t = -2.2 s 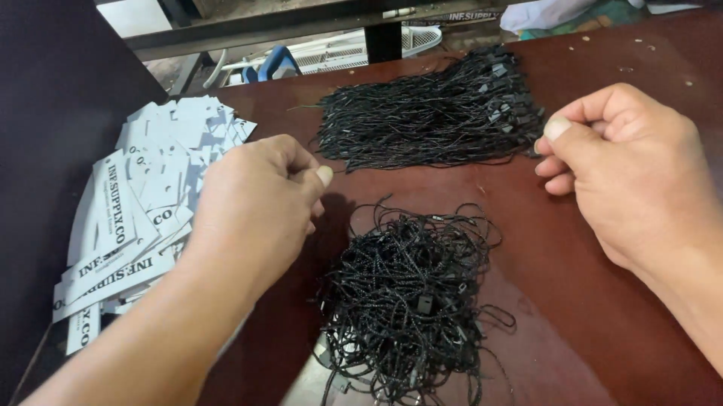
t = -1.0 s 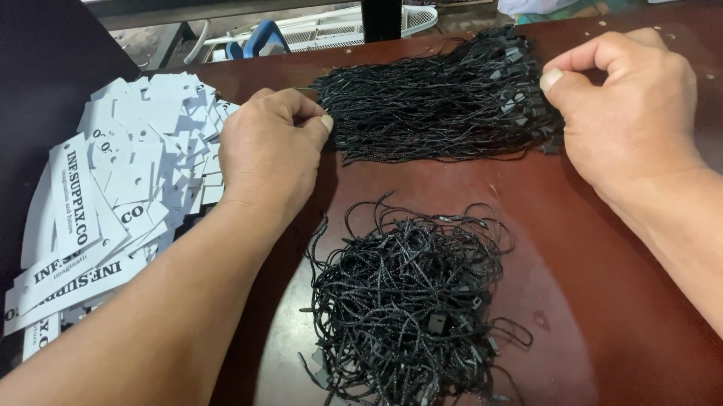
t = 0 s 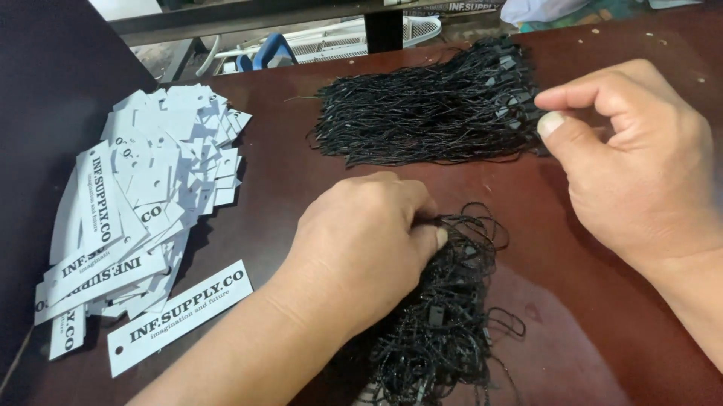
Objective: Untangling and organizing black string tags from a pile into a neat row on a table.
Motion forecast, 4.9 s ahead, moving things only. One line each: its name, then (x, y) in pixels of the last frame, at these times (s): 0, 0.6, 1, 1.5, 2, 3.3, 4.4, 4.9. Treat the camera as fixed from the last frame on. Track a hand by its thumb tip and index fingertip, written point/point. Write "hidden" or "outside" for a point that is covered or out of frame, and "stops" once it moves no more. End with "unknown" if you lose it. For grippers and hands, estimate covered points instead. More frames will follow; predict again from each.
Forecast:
black string tag: hidden hidden hidden (451, 204) (448, 204) (488, 212) (495, 183) (489, 187)
left hand: (438, 228)/(425, 225) (404, 203)/(402, 220) (390, 227)/(377, 238) (453, 179)/(454, 210) (459, 179)/(465, 200) (502, 214)/(479, 206) (367, 265)/(421, 245) (342, 248)/(364, 224)
right hand: (558, 118)/(544, 109) (529, 134)/(516, 133) (529, 138)/(513, 140) (457, 193)/(456, 171) (450, 208)/(458, 186) (498, 146)/(506, 142) (625, 90)/(625, 88) (637, 87)/(630, 79)

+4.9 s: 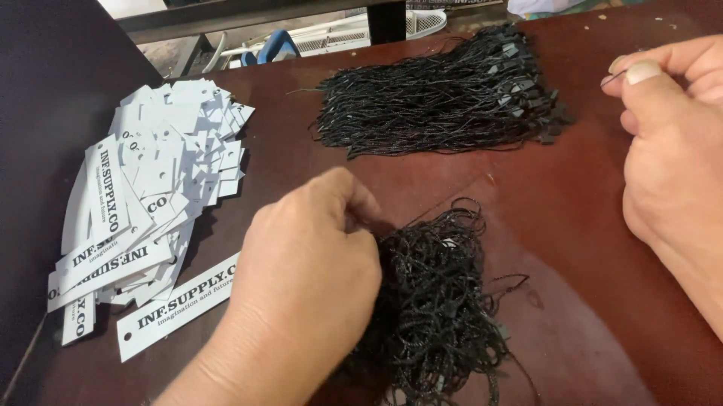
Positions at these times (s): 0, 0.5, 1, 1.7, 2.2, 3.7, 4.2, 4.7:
black string tag: (486, 173) (512, 161) (492, 120) (466, 111) (513, 174) (437, 91) (440, 98) (412, 98)
left hand: (337, 235)/(360, 212) (504, 166)/(494, 184) (380, 181)/(390, 194) (335, 151)/(352, 203) (524, 141)/(476, 79) (319, 108)/(326, 118) (321, 114)/(327, 121) (389, 51)/(390, 67)
right hand: (639, 68)/(631, 60) (556, 97)/(557, 95) (623, 72)/(621, 65) (634, 68)/(626, 64) (527, 110)/(531, 111) (558, 68)/(553, 65) (564, 76)/(554, 72) (444, 86)/(418, 28)

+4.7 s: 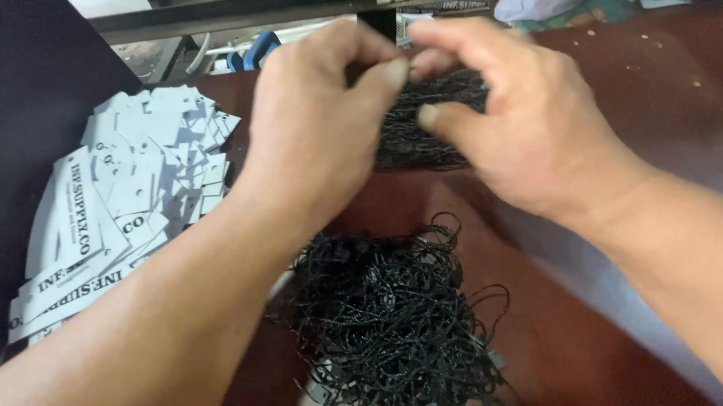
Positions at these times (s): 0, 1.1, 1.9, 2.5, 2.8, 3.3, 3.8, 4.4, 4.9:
black string tag: (409, 113) (435, 105) (397, 125) (411, 129) (424, 122) (431, 112) (430, 118) hidden hidden
left hand: (385, 65)/(386, 81) (314, 123)/(319, 136) (391, 97)/(393, 118) (300, 132)/(305, 149) (306, 130)/(310, 146) (309, 120)/(311, 133) (317, 128)/(318, 138) (295, 133)/(309, 131) (309, 103)/(309, 112)
right hand: (442, 101)/(415, 42) (558, 75)/(552, 77) (401, 120)/(381, 105) (527, 126)/(509, 132) (539, 107)/(536, 109) (545, 97)/(552, 87) (535, 99)/(537, 89) (604, 53)/(594, 56) (589, 78)/(594, 59)

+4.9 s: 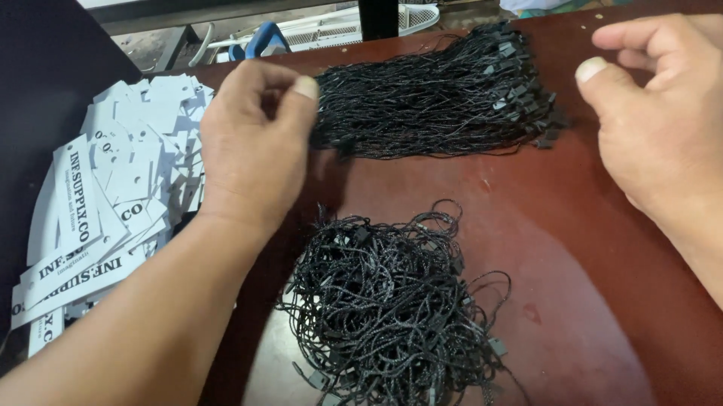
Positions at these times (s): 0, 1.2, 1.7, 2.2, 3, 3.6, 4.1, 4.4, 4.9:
black string tag: hidden hidden hidden hidden (450, 215) (431, 205) (450, 192) (444, 212) (490, 159)
left hand: (305, 89)/(305, 99) (359, 236)/(354, 241) (324, 239)/(346, 236) (324, 245)/(350, 239) (439, 209)/(446, 201) (417, 195)/(423, 181) (456, 189)/(445, 191) (465, 220)/(461, 195) (398, 241)/(404, 235)
right hand: (595, 60)/(601, 40) (605, 58)/(606, 45) (605, 58)/(606, 46) (602, 58)/(603, 48) (454, 172)/(437, 165) (438, 207)/(437, 192) (454, 195)/(454, 188) (453, 197)/(451, 189) (567, 80)/(575, 68)

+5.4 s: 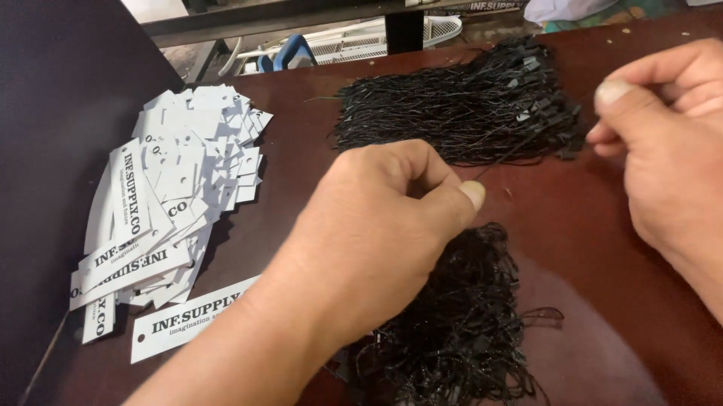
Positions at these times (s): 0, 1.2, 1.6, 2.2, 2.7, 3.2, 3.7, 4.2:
black string tag: (503, 159) (453, 112) (450, 115) hidden hidden hidden hidden hidden
black string tag: hidden hidden hidden (511, 272) (449, 214) (454, 212) (502, 207) (513, 174)
left hand: (473, 187)/(442, 224) (343, 128)/(346, 133) (331, 123)/(339, 120) (506, 270)/(486, 270) (445, 202)/(441, 190) (440, 212)/(446, 198) (504, 199)/(492, 193) (440, 242)/(427, 267)
right hand: (603, 90)/(616, 81) (567, 89)/(562, 81) (599, 73)/(580, 60) (604, 75)/(593, 69) (456, 192)/(448, 177) (473, 188)/(468, 197) (493, 153)/(502, 142) (644, 79)/(649, 75)

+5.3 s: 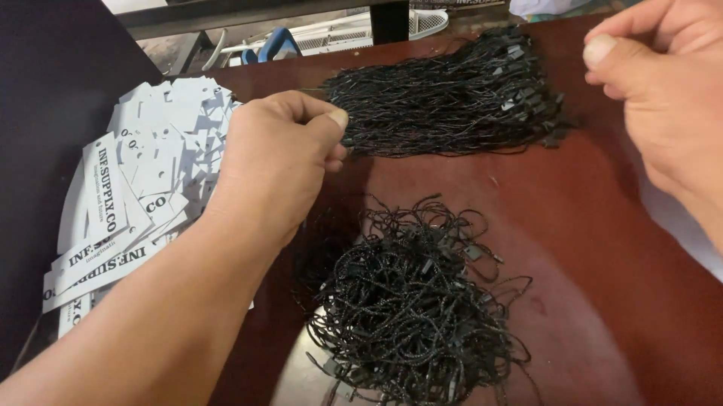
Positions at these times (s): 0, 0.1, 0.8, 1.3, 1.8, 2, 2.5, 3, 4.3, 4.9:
black string tag: (467, 87) (461, 90) (446, 100) (448, 100) hidden hidden hidden hidden hidden hidden
black string tag: hidden hidden hidden hidden hidden hidden (444, 260) (469, 252) (448, 96) (443, 40)
left hand: (339, 117)/(344, 135) (339, 118)/(338, 135) (333, 120)/(334, 129) (332, 117)/(333, 118) (325, 123)/(323, 123) (325, 123)/(324, 126) (329, 129)/(331, 132) (386, 128)/(388, 112) (338, 114)/(340, 127) outside/(431, 23)
right hand: (589, 45)/(592, 40) (575, 49)/(584, 47) (557, 78)/(555, 71) (564, 74)/(559, 70) (553, 127)/(544, 107) (503, 200)/(493, 183) (480, 250)/(469, 252) (517, 195)/(510, 208) (566, 71)/(557, 69) (454, 54)/(454, 63)

